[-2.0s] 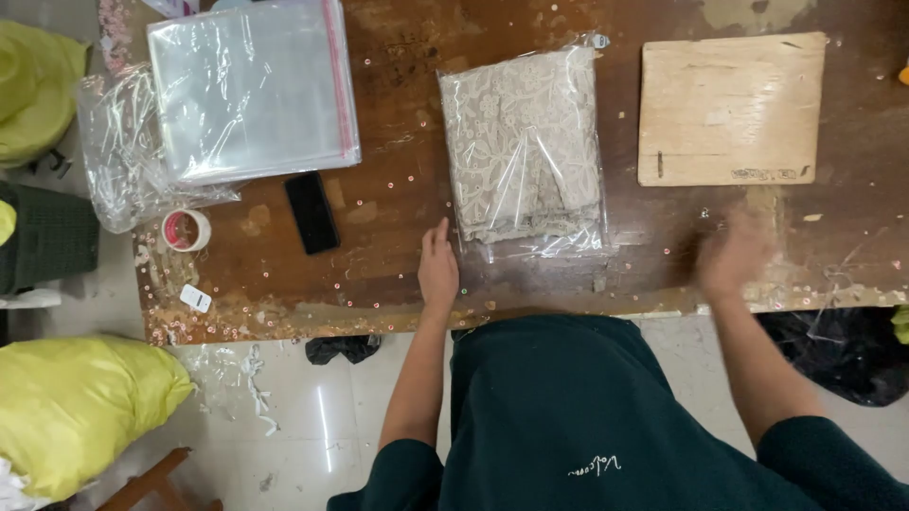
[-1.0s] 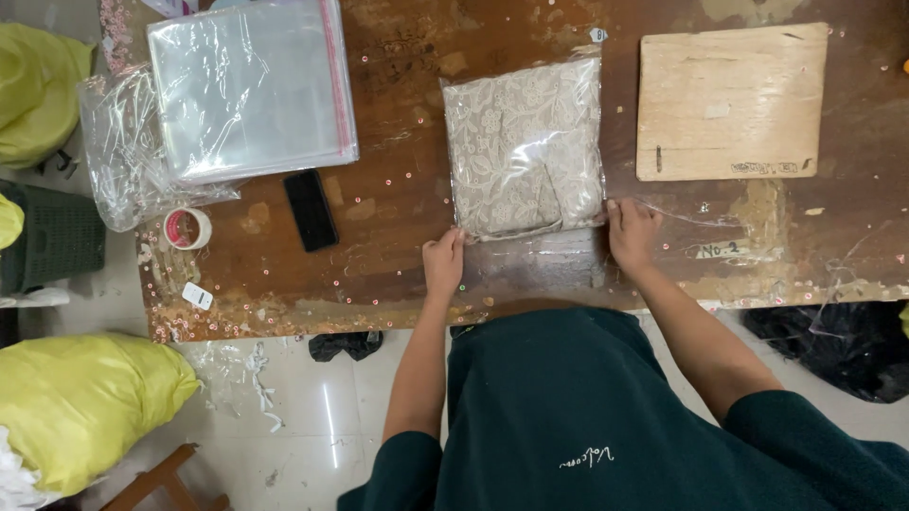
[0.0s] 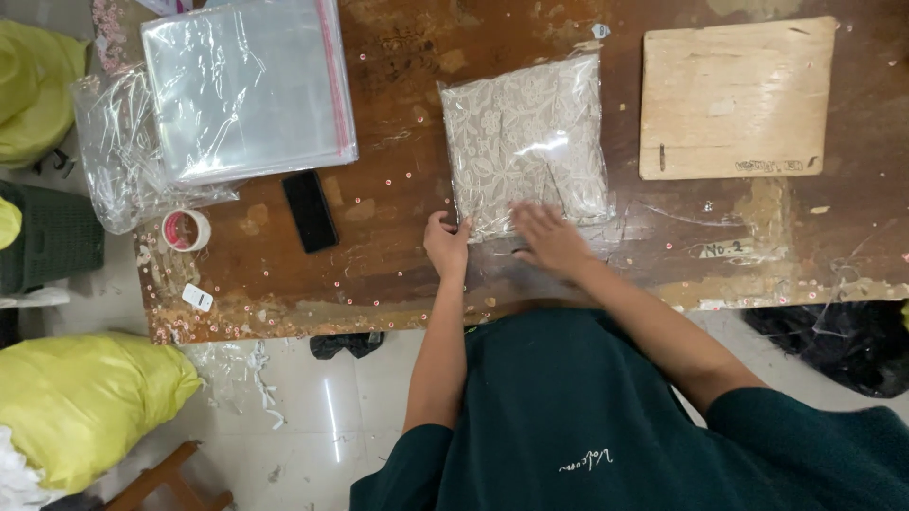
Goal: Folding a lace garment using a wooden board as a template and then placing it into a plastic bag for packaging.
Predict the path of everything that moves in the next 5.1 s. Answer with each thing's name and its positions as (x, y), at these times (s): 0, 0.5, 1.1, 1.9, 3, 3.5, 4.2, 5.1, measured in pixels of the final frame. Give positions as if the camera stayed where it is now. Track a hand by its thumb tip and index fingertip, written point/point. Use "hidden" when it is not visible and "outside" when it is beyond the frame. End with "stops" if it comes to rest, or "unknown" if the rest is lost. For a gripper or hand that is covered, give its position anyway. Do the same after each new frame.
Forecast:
bagged folded lace garment: (525, 149) (525, 151) (514, 133) (513, 156) (521, 195) stops
left hand: (467, 220)/(446, 216) (467, 222)/(457, 221) (502, 199)/(485, 180) (502, 223)/(498, 208) (515, 190)/(509, 155) (515, 188)/(509, 151) (514, 185)/(509, 151) (509, 174)/(502, 145)
right hand: (511, 258)/(510, 217) (567, 242)/(593, 197) (539, 230)/(571, 184) (505, 276)/(501, 281) (522, 187)/(528, 155) (517, 181)/(525, 149) stops

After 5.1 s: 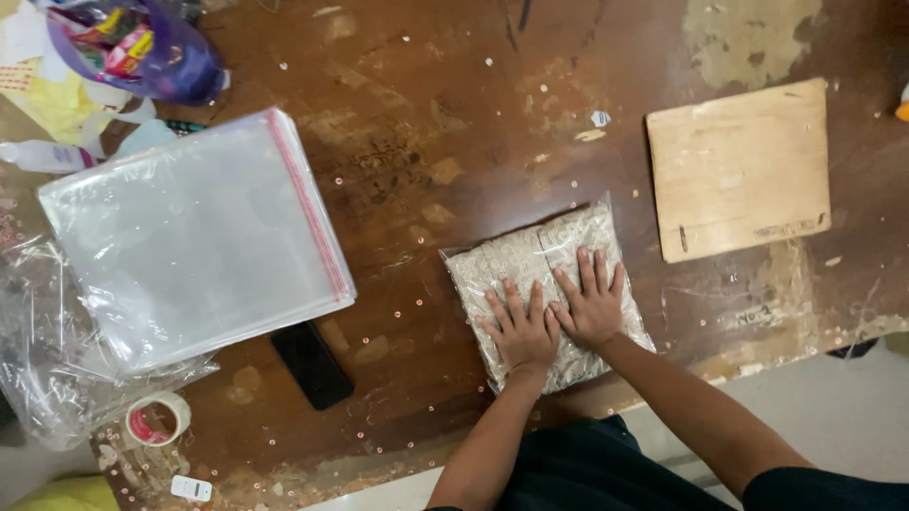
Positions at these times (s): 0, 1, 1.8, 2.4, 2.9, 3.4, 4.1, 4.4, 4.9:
bagged folded lace garment: (545, 299) (545, 299) (564, 315) (537, 158) hidden hidden hidden hidden hidden
left hand: (549, 308)/(537, 280) (550, 309)/(542, 277) (500, 389)/(480, 363) (467, 395)/(455, 372) (469, 391)/(452, 370) (500, 407)/(484, 390) outside outside outside
right hand: (549, 303)/(554, 268) (557, 300)/(558, 267) (569, 422)/(549, 396) (555, 249)/(545, 231) (497, 352)/(493, 310) (580, 457)/(602, 434) outside outside outside

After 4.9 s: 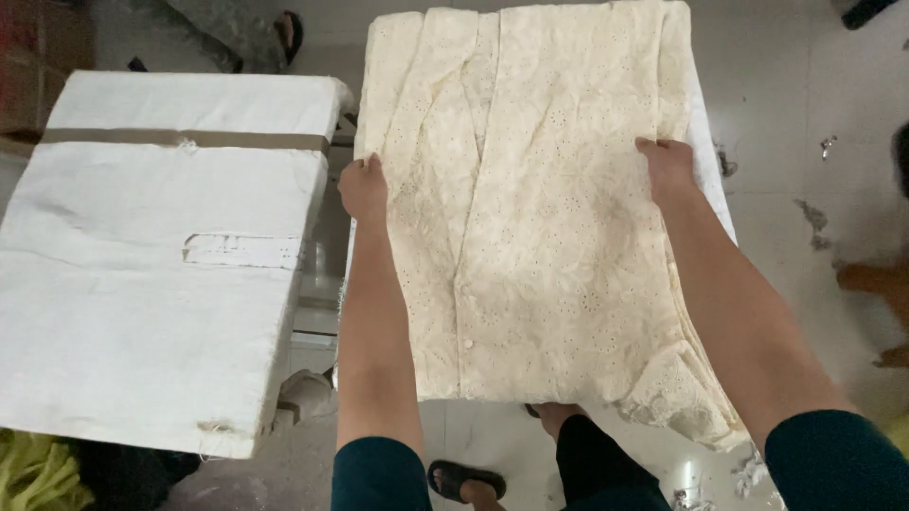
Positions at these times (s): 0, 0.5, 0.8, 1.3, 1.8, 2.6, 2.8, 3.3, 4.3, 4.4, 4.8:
cream long-sleeved lace garment: (518, 206) (460, 267) outside outside outside outside outside outside outside outside outside
left hand: (374, 159)/(375, 172) (249, 353)/(273, 325) outside outside outside outside unknown
right hand: (633, 140)/(652, 144) (666, 245)/(660, 240) (449, 496)/(474, 484) outside outside outside unknown

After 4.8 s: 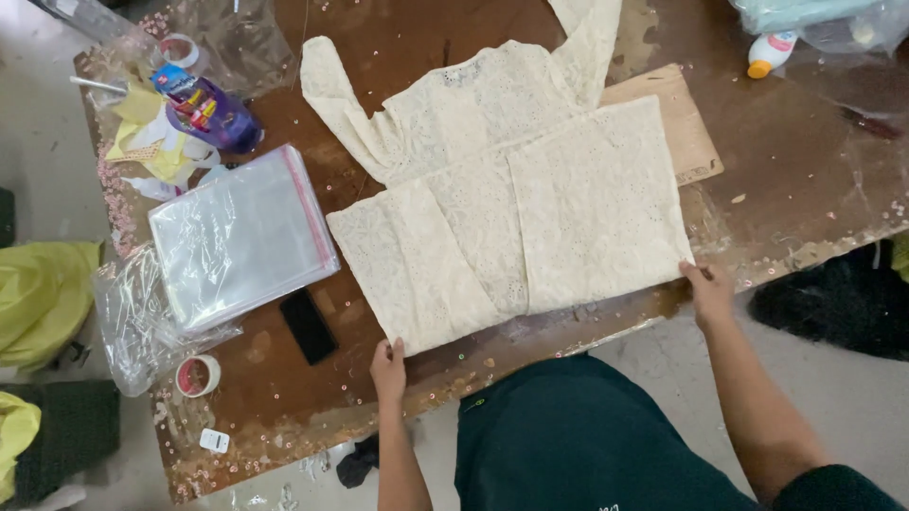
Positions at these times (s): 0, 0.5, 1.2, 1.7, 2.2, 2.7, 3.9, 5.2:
cream long-sleeved lace garment: (497, 192) (506, 208) (506, 208) (506, 208) (506, 208) (506, 208) (514, 206) (504, 188)
left hand: (400, 337)/(397, 339) (499, 310)/(497, 286) (518, 308)/(514, 283) (527, 310)/(521, 286) (533, 308)/(527, 282) (545, 257)/(541, 229) (355, 213)/(357, 219) (471, 265)/(460, 245)
right hand: (685, 258)/(691, 266) (517, 311)/(520, 281) (552, 298)/(551, 268) (589, 278)/(596, 247) (574, 294)/(564, 263) (630, 157)/(638, 137) (499, 270)/(480, 251) (640, 171)/(649, 145)

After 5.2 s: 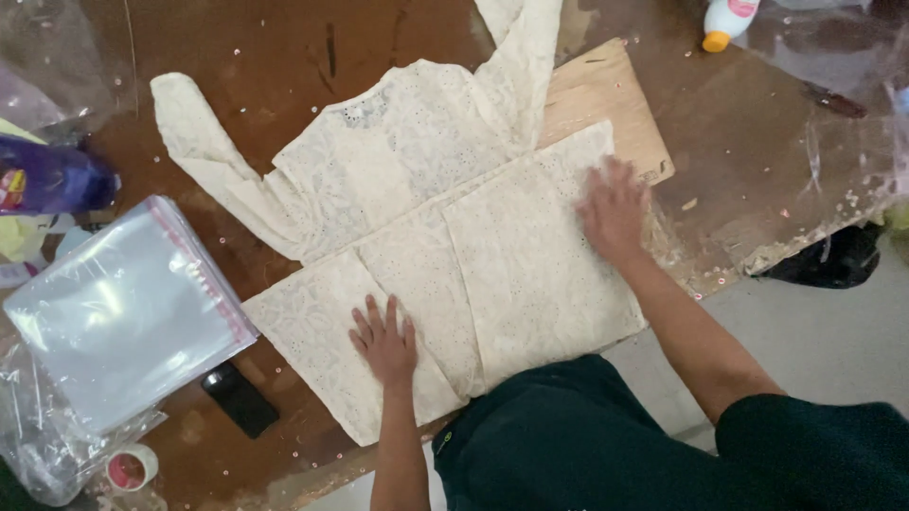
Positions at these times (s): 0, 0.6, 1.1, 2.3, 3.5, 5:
cream long-sleeved lace garment: (433, 234) (433, 234) (433, 234) (404, 221) (443, 227) (443, 227)
wooden folding board: (604, 114) (604, 114) (604, 114) (604, 114) (604, 114) (598, 26)
small dark thread snips: (834, 101) (793, 117) (683, 145) (282, 272) (547, 168) (683, 183)
left hand: (408, 317)/(392, 295) (408, 313)/(392, 292) (370, 306)/(356, 294) (249, 272)/(253, 283) (314, 325)/(301, 309) (449, 329)/(432, 303)
right hand: (581, 200)/(590, 164) (786, 114)/(788, 94) (650, 120)/(648, 122) (271, 280)/(282, 280) (535, 179)/(540, 168) (652, 58)/(662, 38)

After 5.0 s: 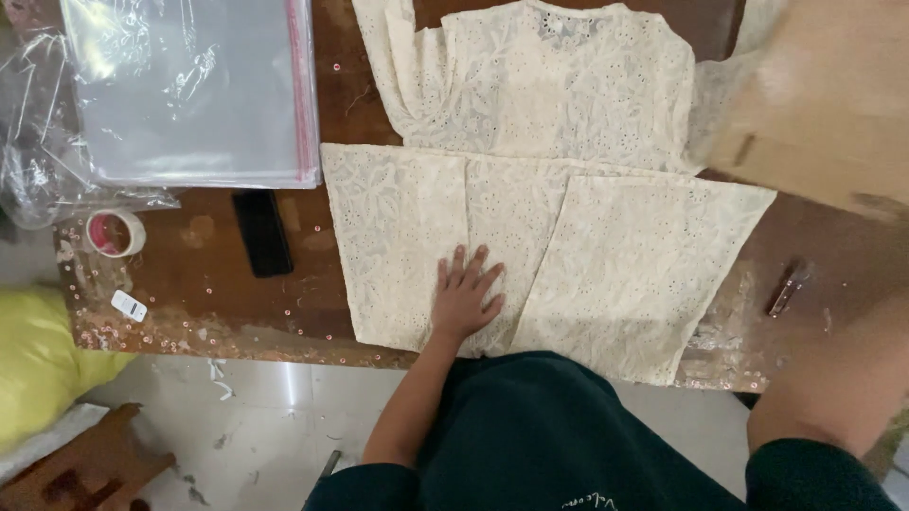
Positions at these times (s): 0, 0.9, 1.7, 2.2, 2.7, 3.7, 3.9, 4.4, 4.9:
cream long-sleeved lace garment: (540, 192) (540, 192) (540, 192) (542, 209) (559, 206) (564, 207) (583, 201) (591, 225) (591, 227)
wooden folding board: (831, 106) (563, 92) (579, 96) stops
left hand: (502, 296)/(503, 264) (499, 295)/(503, 264) (450, 303)/(444, 284) (372, 311)/(367, 289) (477, 354)/(486, 347) (415, 325)/(418, 272) (466, 338)/(474, 288) (480, 336)/(490, 310) (459, 379)/(456, 345)
right hand: (857, 170)/(882, 159) (525, 192)/(531, 158) (441, 273)/(436, 247) (308, 301)/(327, 273) (519, 266)/(542, 242) (419, 84)/(453, 47) (541, 121)/(593, 104) (477, 364)/(495, 336) (498, 332)/(502, 328)

